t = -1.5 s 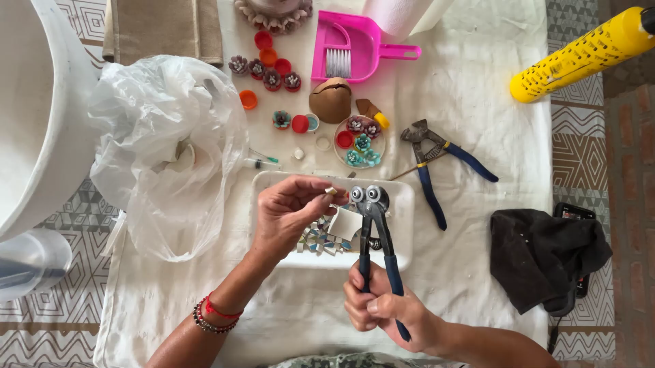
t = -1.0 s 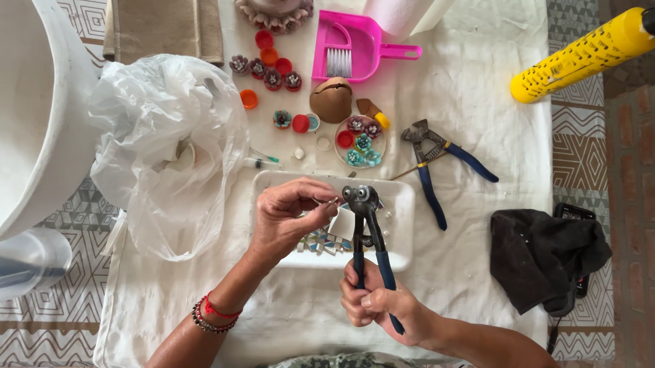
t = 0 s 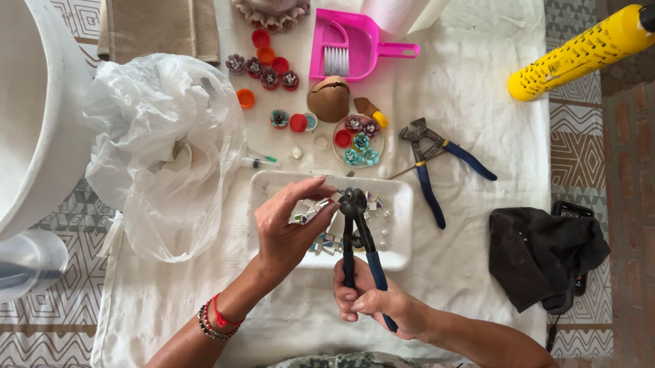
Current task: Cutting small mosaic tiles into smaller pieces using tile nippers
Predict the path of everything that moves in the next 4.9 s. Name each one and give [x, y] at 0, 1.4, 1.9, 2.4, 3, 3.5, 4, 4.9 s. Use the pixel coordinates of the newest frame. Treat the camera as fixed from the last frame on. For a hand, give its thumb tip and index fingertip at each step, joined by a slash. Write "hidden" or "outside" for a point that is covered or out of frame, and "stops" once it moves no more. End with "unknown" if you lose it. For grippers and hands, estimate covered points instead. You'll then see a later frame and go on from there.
blue-handled wheeled tile nippers: [355, 225] [351, 221] [352, 221] [352, 217] [355, 217] [352, 221] [348, 222] [344, 216]
small white tile piece: [337, 196] [334, 193] [334, 193] [331, 188] [333, 188] [331, 191] [327, 193] [323, 189]
left hand: [336, 201]/[322, 181] [330, 198]/[332, 200] [330, 198]/[330, 201] [324, 195]/[328, 195] [324, 194]/[327, 192] [325, 196]/[328, 197] [323, 196]/[325, 201] [319, 191]/[320, 196]
right hand: [358, 306]/[342, 285] [361, 301]/[347, 279] [363, 303]/[348, 278] [353, 292]/[354, 277] [363, 294]/[352, 275] [361, 300]/[346, 278] [359, 301]/[333, 271] [348, 287]/[351, 275]

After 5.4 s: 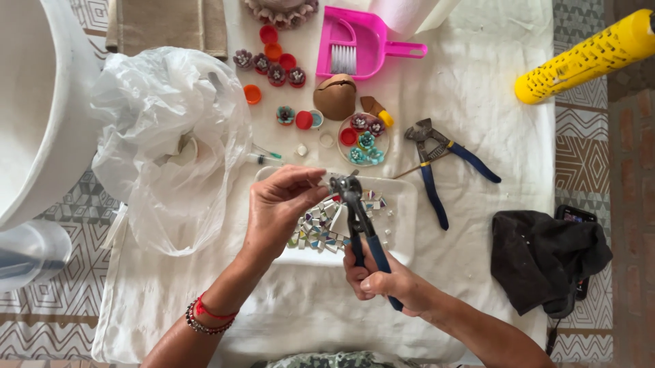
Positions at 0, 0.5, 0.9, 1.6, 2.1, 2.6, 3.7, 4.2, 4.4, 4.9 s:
blue-handled wheeled tile nippers: [357, 213] [362, 208] [355, 212] [351, 213] [351, 214] [349, 212] [349, 215] [373, 198] [383, 185] [386, 183]
left hand: [329, 192]/[324, 176] [325, 188]/[321, 183] [324, 190]/[322, 186] [323, 190]/[321, 186] [325, 190]/[320, 189] [324, 191]/[319, 188] [321, 194]/[317, 191] [320, 195]/[323, 184] [316, 194]/[323, 198] [323, 216]/[330, 211]
right hand: [365, 285]/[352, 266] [378, 282]/[364, 263] [374, 282]/[352, 262] [367, 284]/[361, 266] [371, 285]/[359, 269] [364, 280]/[358, 267] [371, 287]/[358, 270] [382, 273]/[368, 247] [387, 261]/[372, 235] [387, 260]/[372, 233]

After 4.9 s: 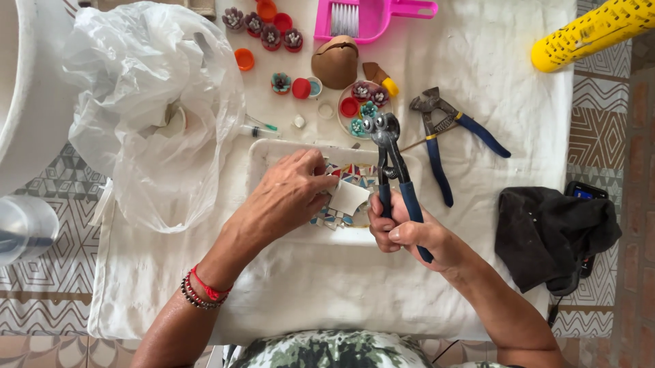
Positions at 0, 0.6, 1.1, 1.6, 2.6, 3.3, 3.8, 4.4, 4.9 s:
blue-handled wheeled tile nippers: [390, 157] [383, 161] [379, 162] [377, 164] [371, 169] [371, 169] [361, 183] [355, 189] [354, 189]
small green and yellow tile piece: hidden [325, 162] [325, 154] [328, 150] [325, 152] [317, 141] [326, 152] [329, 159] [327, 160]
left hand: [323, 193]/[330, 188] [320, 161]/[322, 142] [327, 167]/[324, 142] [319, 161]/[324, 136] [326, 160]/[327, 136] [321, 157]/[319, 133] [324, 160]/[326, 139] [330, 166]/[332, 153] [329, 165]/[333, 152]
right hand: [390, 239]/[374, 210] [385, 240]/[368, 212] [384, 241]/[365, 213] [382, 240]/[364, 214] [380, 244]/[359, 220] [383, 247]/[361, 221] [378, 267]/[352, 237] [375, 274]/[344, 242] [371, 268]/[350, 243]

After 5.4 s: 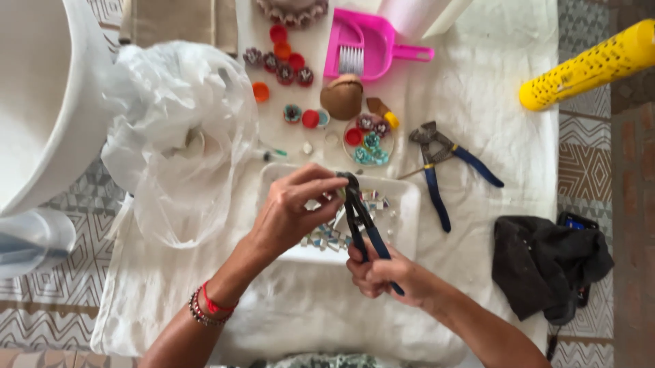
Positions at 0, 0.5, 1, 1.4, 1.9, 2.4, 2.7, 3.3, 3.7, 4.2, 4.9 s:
blue-handled wheeled tile nippers: [356, 209] [365, 203] [367, 200] [364, 203] [362, 205] [362, 206] [360, 210] [359, 211] stops
small green and yellow tile piece: [341, 190] [336, 181] [336, 178] [337, 175] [336, 175] [338, 176] [341, 176] [342, 180] [338, 185] [343, 185] [342, 188]
left hand: [342, 196]/[348, 184] [337, 188]/[338, 177] [336, 193]/[338, 167] [334, 187]/[335, 173] [332, 185]/[331, 172] [336, 184]/[335, 175] [333, 182]/[337, 178] [338, 183]/[340, 182] [342, 191]/[340, 169] [341, 197]/[338, 188] [342, 197]/[341, 191]
right hand: [370, 279]/[363, 262] [381, 278]/[368, 257] [377, 276]/[360, 248] [375, 279]/[358, 250] [374, 283]/[355, 252] [379, 281]/[360, 259] [376, 286]/[353, 263] [373, 288]/[353, 266] [377, 290]/[359, 269] [376, 294]/[353, 272] [370, 293]/[360, 272]

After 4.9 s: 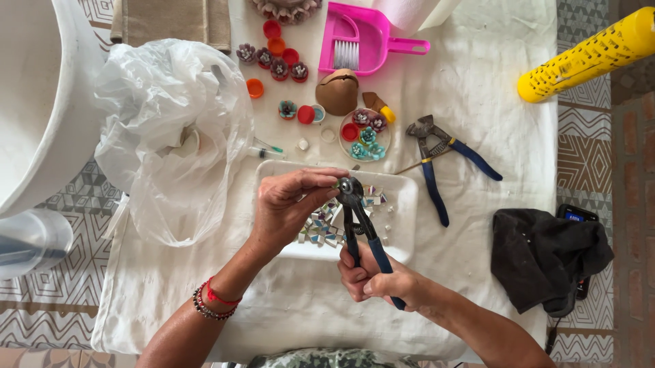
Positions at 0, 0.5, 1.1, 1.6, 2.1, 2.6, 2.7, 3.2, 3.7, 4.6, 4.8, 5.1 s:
blue-handled wheeled tile nippers: [355, 213] [355, 212] [394, 223] [437, 202] [443, 203] [429, 203] [425, 204] [363, 246] [386, 210] [463, 181] [462, 179] [416, 175]
small green and yellow tile piece: [337, 185] [338, 186] [361, 182] [376, 179] [372, 182] [367, 186] [362, 187] hidden hidden hidden hidden hidden
white foam tray of mosaic pieces: [335, 212] [335, 212] [335, 212] [337, 240] [339, 244] [339, 244] [339, 244] [339, 244] [335, 219] stops
left hand: [336, 194]/[335, 188] [338, 192]/[338, 188] [314, 188]/[328, 185] [323, 200]/[336, 194] [360, 179]/[364, 189] [362, 194]/[366, 182] [354, 192]/[362, 173] [337, 215]/[338, 206] [333, 228]/[343, 214] [336, 221]/[338, 227] [338, 210]/[344, 217] [312, 238]/[322, 223]
right hand: [367, 290]/[357, 269] [363, 289]/[359, 272] [392, 310]/[378, 286] [414, 282]/[398, 261] [416, 290]/[403, 264] [403, 288]/[390, 263] [399, 288]/[386, 263] [353, 330]/[340, 300] [358, 281]/[355, 249] [420, 253]/[409, 218] [420, 249]/[410, 215] [386, 239]/[396, 210]

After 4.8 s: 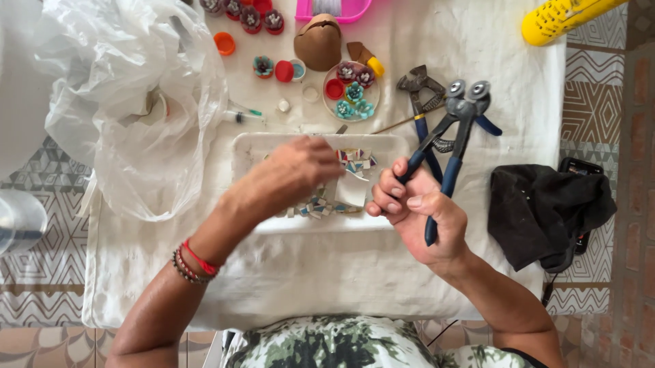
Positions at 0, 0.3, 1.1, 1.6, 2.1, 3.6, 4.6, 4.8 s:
blue-handled wheeled tile nippers: [455, 129] [406, 129] [358, 146] [358, 159] [339, 176] [333, 178] stops
left hand: [325, 173]/[331, 180] [299, 203]/[309, 187] [328, 175]/[328, 172] [316, 158]/[314, 133] [311, 160]/[307, 139] [311, 161]/[307, 141] stops
right hand: [409, 208]/[399, 172] [376, 201]/[386, 169] [361, 190]/[376, 170] [361, 233]/[349, 209] [355, 252]/[329, 226] [358, 255]/[342, 238] [355, 257]/[342, 237] [353, 261]/[342, 239]

